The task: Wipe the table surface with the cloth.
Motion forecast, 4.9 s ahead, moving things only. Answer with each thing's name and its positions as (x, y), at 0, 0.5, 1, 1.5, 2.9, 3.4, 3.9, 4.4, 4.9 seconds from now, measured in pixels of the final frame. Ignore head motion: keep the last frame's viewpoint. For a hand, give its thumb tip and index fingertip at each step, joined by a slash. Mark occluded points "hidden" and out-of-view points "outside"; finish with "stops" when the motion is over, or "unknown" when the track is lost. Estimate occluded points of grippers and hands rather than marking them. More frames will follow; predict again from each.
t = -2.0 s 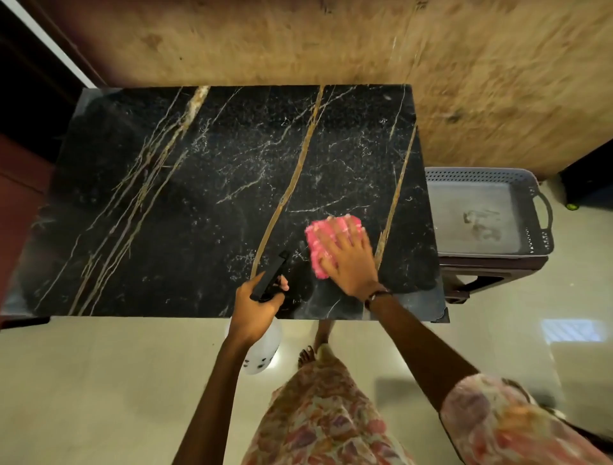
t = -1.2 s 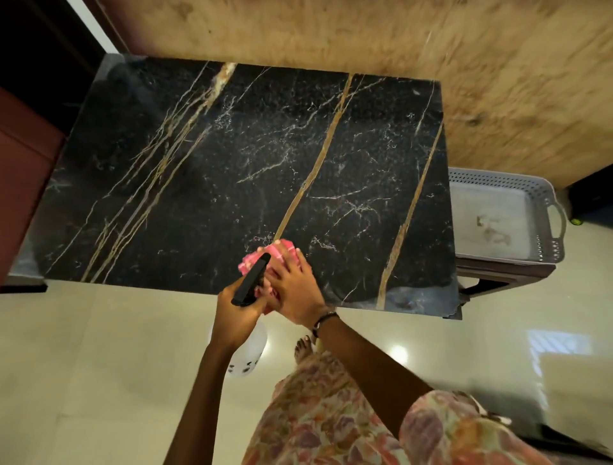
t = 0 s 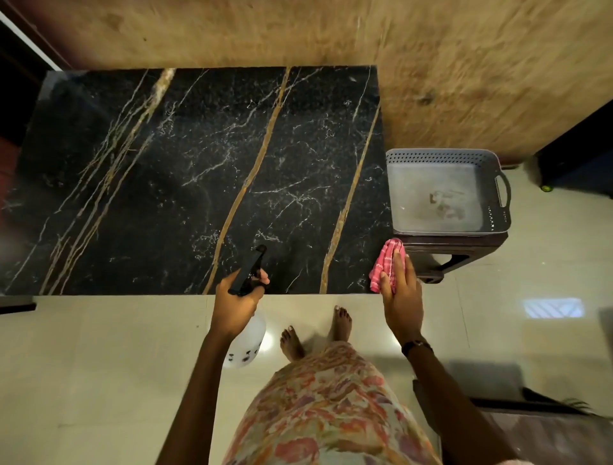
pink checked cloth: (387, 265) (387, 248) (366, 274) (378, 239) (367, 65) (350, 68) (201, 74) (76, 79) (43, 82)
white spray bottle with black trigger: (245, 331) (244, 334) (237, 330) (239, 305) (276, 143) (232, 144) (109, 145) (7, 159) outside
left hand: (258, 286)/(267, 279) (260, 288)/(268, 281) (256, 283)/(264, 277) (262, 263)/(270, 255) (285, 125)/(293, 111) (244, 121)/(250, 110) (126, 116)/(127, 109) (21, 130)/(18, 118) (1, 134)/outside
right hand: (382, 275)/(398, 254) (375, 259)/(388, 237) (352, 287)/(365, 262) (358, 245)/(379, 227) (367, 66)/(384, 58) (336, 73)/(351, 59) (189, 80)/(198, 62) (69, 90)/(67, 69) (33, 91)/(34, 74)

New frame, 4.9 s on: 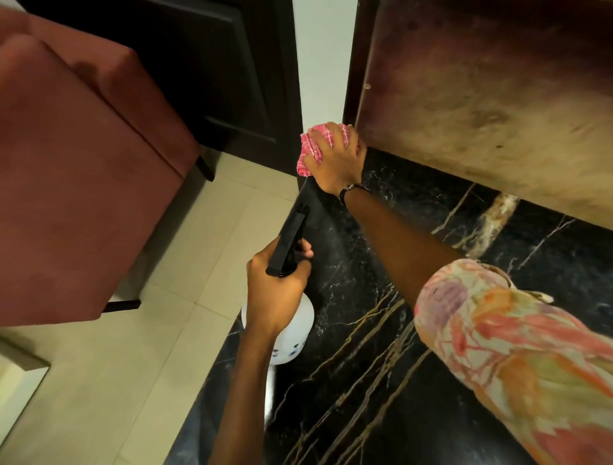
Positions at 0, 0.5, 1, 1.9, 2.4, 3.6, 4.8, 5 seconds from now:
pink checked cloth: (322, 148) (325, 149) (295, 217) (165, 462) outside outside outside outside
white spray bottle with black trigger: (283, 316) (283, 318) (240, 392) outside outside outside outside outside
left hand: (302, 264)/(313, 250) (307, 264)/(317, 253) (255, 329)/(263, 315) outside outside outside outside outside
right hand: (307, 157)/(314, 132) (315, 161)/(321, 133) (288, 233)/(290, 202) outside/(146, 464) outside outside outside outside

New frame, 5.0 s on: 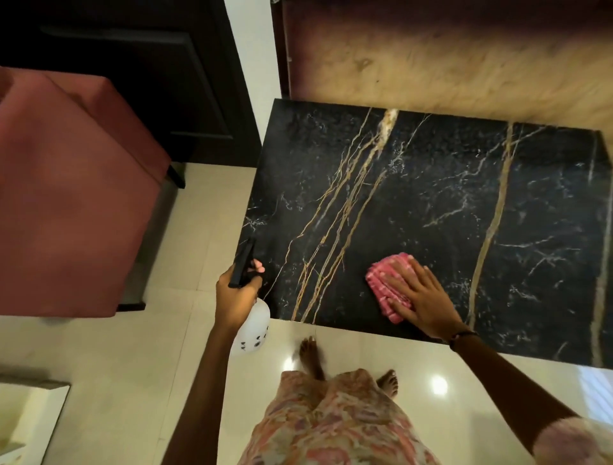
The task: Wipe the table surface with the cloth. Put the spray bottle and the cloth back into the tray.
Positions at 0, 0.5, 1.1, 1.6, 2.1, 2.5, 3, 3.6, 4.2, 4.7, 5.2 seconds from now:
pink checked cloth: (393, 286) (332, 260) (314, 277) stops
white spray bottle with black trigger: (249, 316) (262, 276) (272, 272) (266, 270) (317, 248) (477, 247) outside outside outside outside outside
left hand: (257, 278)/(260, 272) (271, 249)/(270, 231) (283, 253)/(260, 230) (272, 269)/(261, 254) (328, 248)/(314, 227) (521, 248)/(503, 221) outside outside outside outside outside
right hand: (390, 298)/(387, 269) (310, 266)/(329, 248) (289, 301)/(309, 261) (264, 292)/(268, 251) (309, 259)/(310, 226) (457, 258)/(472, 216) outside outside outside outside outside

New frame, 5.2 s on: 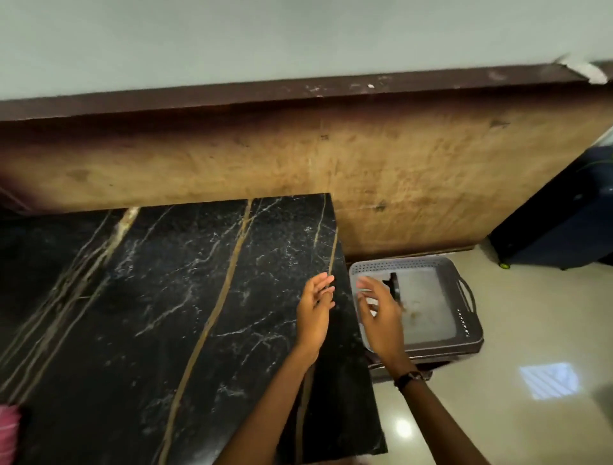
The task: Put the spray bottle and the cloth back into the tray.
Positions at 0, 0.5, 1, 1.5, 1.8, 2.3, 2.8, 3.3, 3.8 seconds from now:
pink checked cloth: (7, 433) (7, 433) outside outside (25, 430) (166, 361) (388, 329) (436, 307) (426, 307)
left hand: (329, 291)/(329, 275) (47, 385)/(48, 369) outside outside outside (137, 364)/(151, 353) (386, 341)/(379, 320) (453, 326)/(442, 312) (436, 322)/(421, 312)
right hand: (361, 296)/(359, 279) (93, 371)/(84, 359) outside/(6, 439) outside/(8, 429) (19, 435)/(40, 418) (149, 372)/(157, 356) (397, 335)/(396, 321) (440, 309)/(438, 301) (446, 310)/(445, 307)

